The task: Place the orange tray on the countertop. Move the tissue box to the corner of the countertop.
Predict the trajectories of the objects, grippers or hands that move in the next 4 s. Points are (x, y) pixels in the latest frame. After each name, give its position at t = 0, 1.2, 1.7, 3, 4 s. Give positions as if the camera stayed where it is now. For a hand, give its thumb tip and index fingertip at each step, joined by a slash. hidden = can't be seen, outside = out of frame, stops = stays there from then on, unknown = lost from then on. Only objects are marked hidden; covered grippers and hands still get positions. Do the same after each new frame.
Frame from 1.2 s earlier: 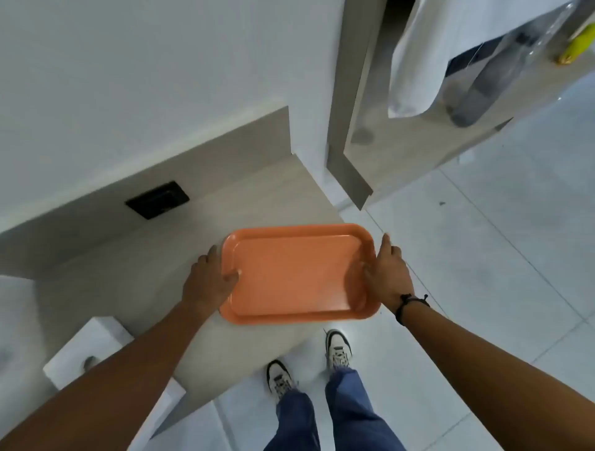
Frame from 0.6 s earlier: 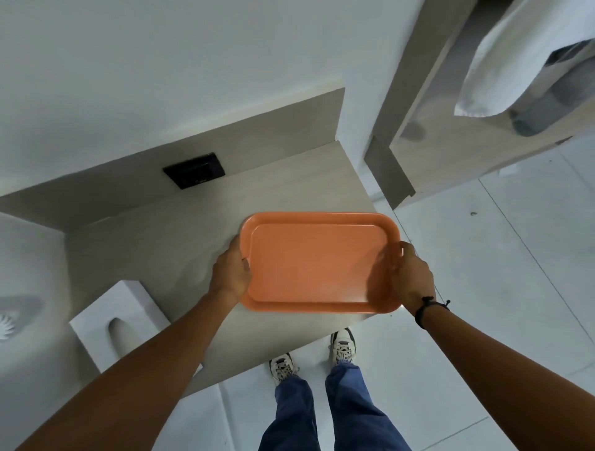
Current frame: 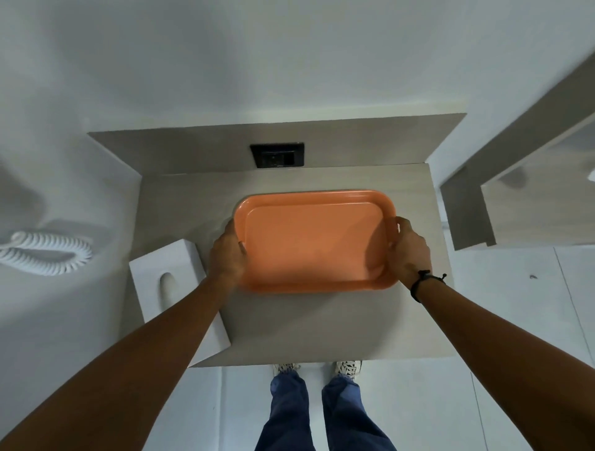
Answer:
orange tray: (315, 241) (313, 234) (313, 215) stops
white tissue box: (175, 298) (175, 298) (175, 298) (167, 304) (155, 242)
left hand: (240, 241)/(235, 220) (292, 317)/(264, 279) (295, 297)/(263, 255) (214, 314)/(160, 298) (192, 261)/(162, 227)
right hand: (396, 237)/(397, 224) (353, 310)/(362, 279) (350, 287)/(359, 258) (239, 310)/(233, 274) (241, 309)/(234, 273)

